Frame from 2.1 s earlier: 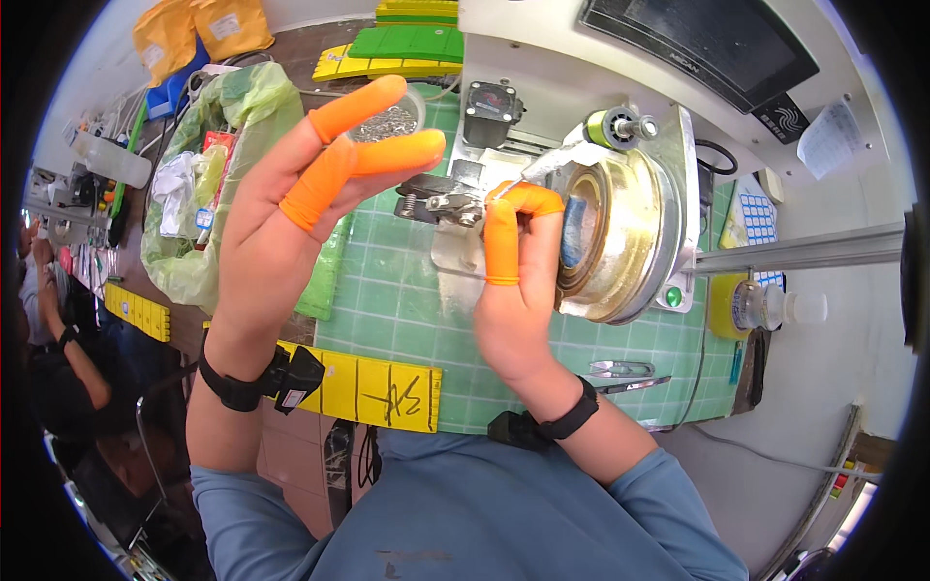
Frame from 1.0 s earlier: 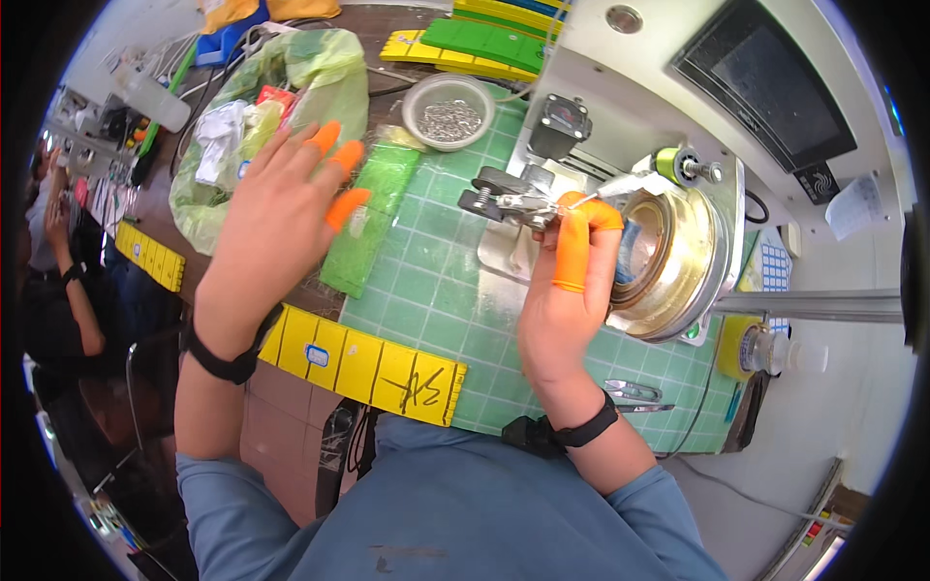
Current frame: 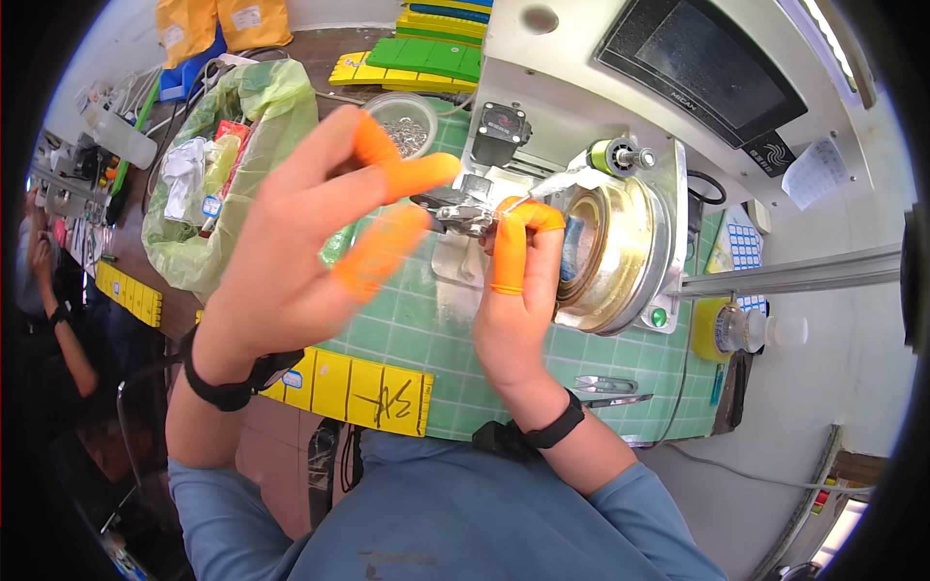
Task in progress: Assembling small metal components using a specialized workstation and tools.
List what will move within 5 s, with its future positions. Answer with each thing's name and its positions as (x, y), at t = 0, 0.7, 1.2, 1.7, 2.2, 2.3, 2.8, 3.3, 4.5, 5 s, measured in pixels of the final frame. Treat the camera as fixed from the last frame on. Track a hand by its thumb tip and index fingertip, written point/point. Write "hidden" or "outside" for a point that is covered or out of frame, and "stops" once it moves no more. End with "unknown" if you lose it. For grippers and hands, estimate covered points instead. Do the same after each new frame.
white glue bottle with blue nozzle: (780, 331) (780, 331) (780, 331) (783, 330) (802, 305) (748, 268) (699, 237) (701, 243) (772, 326) (772, 326)
flat black metal blade: (618, 401) (618, 401) (618, 401) (618, 401) (618, 401) (618, 401) (618, 401) (618, 401) (618, 401) (586, 425)
small thread-wrapped metal part: (488, 218) hidden hidden hidden hidden hidden (515, 264) (514, 269) hidden (501, 262)
left hand: (413, 221)/(414, 192) (474, 255)/(472, 240) (467, 263)/(471, 256) (466, 264)/(466, 255) (485, 268)/(483, 255) (484, 269)/(482, 255) (490, 274)/(487, 256) (488, 277)/(485, 259) (415, 246)/(408, 235) (477, 260)/(475, 248)
right hand: (502, 225)/(503, 215) (493, 262)/(499, 248) (539, 445)/(520, 459) (785, 328)/(790, 315) (875, 353)/(846, 263) (830, 290)/(755, 177) (731, 254)/(699, 159) (738, 264)/(695, 173) (731, 399)/(744, 386) (605, 432)/(602, 413)

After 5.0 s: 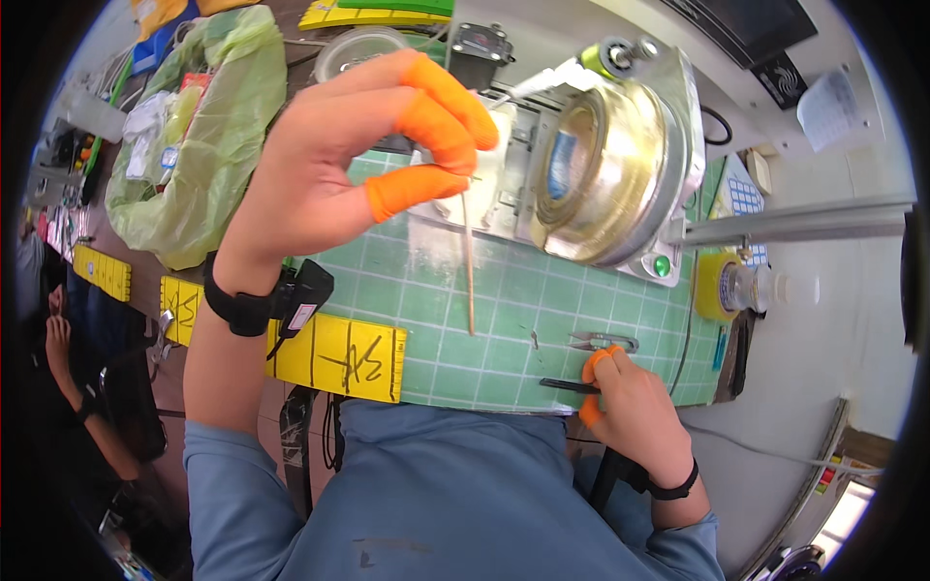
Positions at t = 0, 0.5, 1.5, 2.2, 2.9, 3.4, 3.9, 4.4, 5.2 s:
flat black metal blade: (581, 388) (793, 274) (648, 205) (591, 340) (612, 311) stops
small thread-wrapped metal part: (475, 179) (484, 182) (488, 178) hidden hidden hidden hidden (366, 530) (358, 510)
left hand: (446, 178)/(443, 161) (456, 187)/(453, 168) (456, 188)/(455, 163) (440, 182)/(428, 165) (579, 179)/(570, 147) unknown
right hand: (603, 396)/(599, 374) (851, 363)/(850, 287) (568, 199)/(590, 169) (610, 352)/(615, 336) (753, 255)/(759, 249) (752, 393)/(780, 365) outside/(328, 501) (370, 532)/(352, 521) (362, 524)/(353, 492)

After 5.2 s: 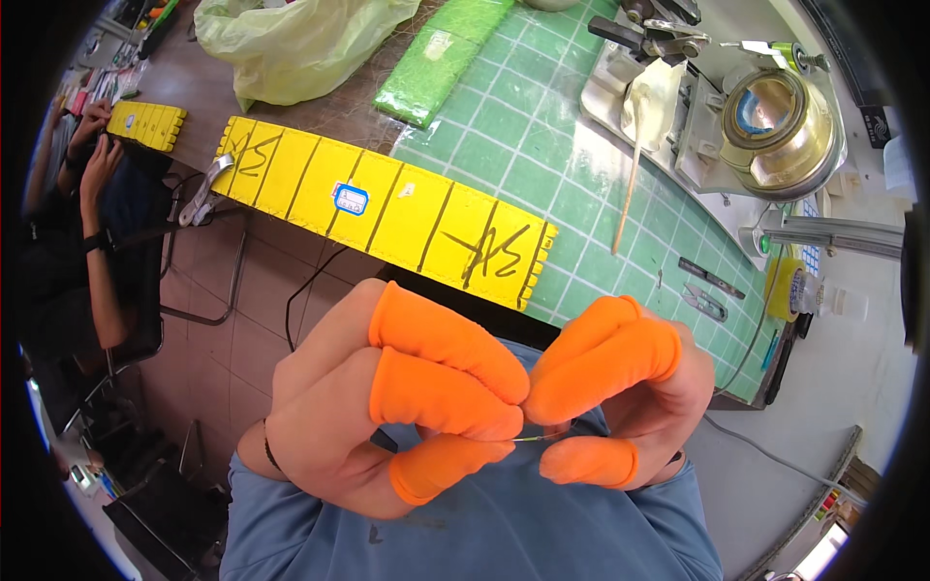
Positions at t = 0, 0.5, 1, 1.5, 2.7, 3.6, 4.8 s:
small thread-wrapped metal part: (529, 437) (462, 400) (413, 382) hidden hidden hidden hidden
left hand: (495, 425)/(478, 420) (451, 416)/(407, 339) (397, 389)/(386, 355) (255, 310)/(255, 289) (302, 280)/(293, 258) (317, 277)/(318, 247) (574, 491)/(659, 371)
right hand: (517, 463)/(548, 403) (505, 440)/(489, 413) (458, 409)/(439, 384) (522, 319)/(522, 224) (520, 321)/(514, 225) (523, 321)/(521, 225) (594, 376)/(614, 341)

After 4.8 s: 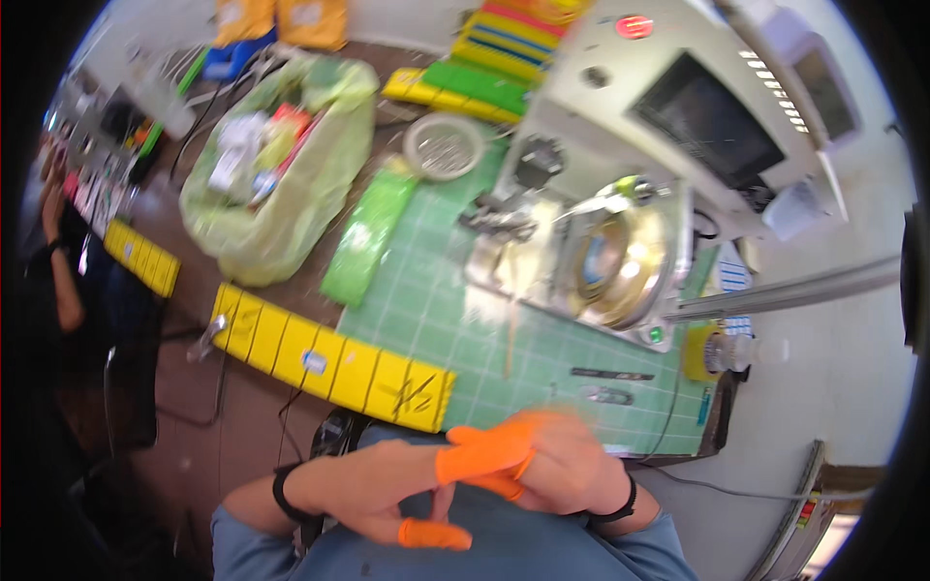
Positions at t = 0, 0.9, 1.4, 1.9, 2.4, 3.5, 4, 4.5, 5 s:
left hand: (463, 539)/(504, 467) (428, 128)/(416, 126) (425, 153)/(437, 152) (435, 134)/(444, 125) (453, 148)/(450, 136) (440, 142)/(436, 135) (467, 440)/(470, 401) (424, 416)/(415, 408) (435, 351)/(485, 316)
right hand: (472, 471)/(467, 453) (517, 384)/(512, 348) (487, 394)/(483, 352) (490, 392)/(486, 351) (489, 396)/(485, 352) (490, 398)/(483, 357) (508, 417)/(520, 339) (469, 443)/(475, 386) (493, 384)/(492, 324)

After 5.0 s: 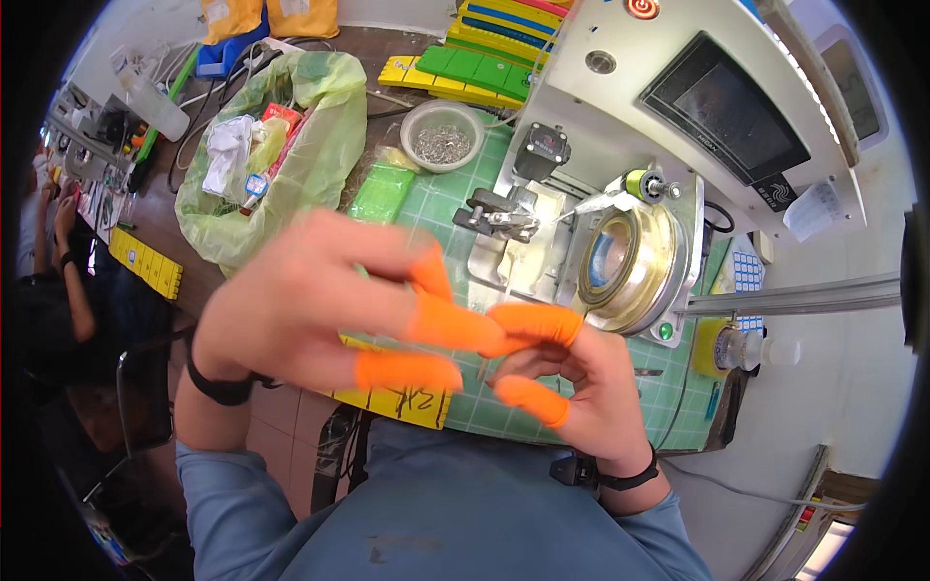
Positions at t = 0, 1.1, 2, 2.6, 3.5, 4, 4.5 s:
left hand: (429, 364)/(481, 328) (432, 129)/(436, 120) (432, 122)/(443, 112) (423, 123)/(436, 101) (427, 119)/(457, 105) (472, 280)/(492, 222) (496, 397)/(515, 331)
right hand: (494, 390)/(493, 327) (516, 388)/(523, 382) (505, 391)/(506, 374) (507, 386)/(502, 366) (503, 386)/(497, 362) (520, 381)/(530, 334) (508, 369)/(528, 347)

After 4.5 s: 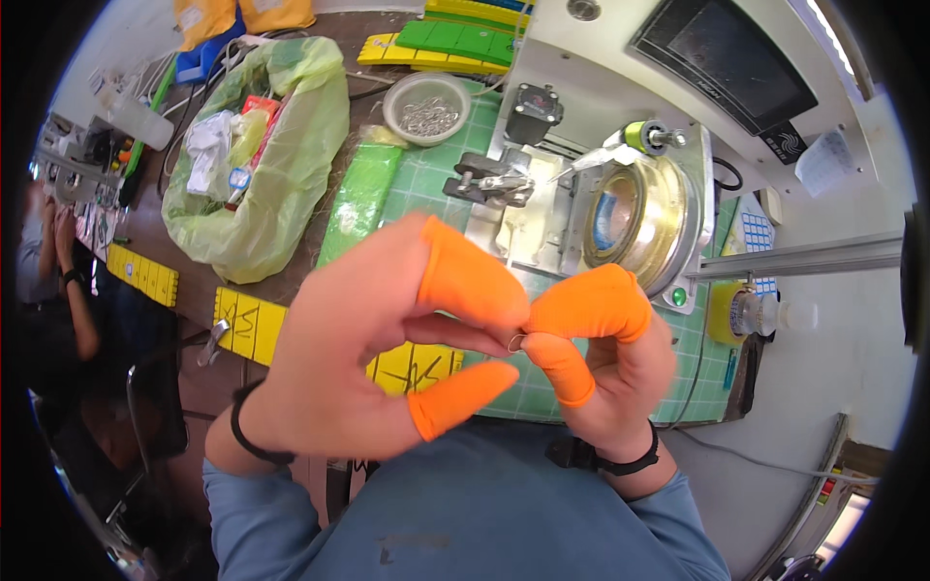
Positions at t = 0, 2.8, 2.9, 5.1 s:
small metal ring guide: (516, 343) (530, 189) (531, 190) hidden
left hand: (496, 378)/(510, 301) (477, 245)/(500, 211) (477, 244)/(502, 210) (597, 401)/(651, 378)
right hand: (509, 346)/(529, 319) (531, 199)/(542, 193) (529, 200)/(542, 193) unknown

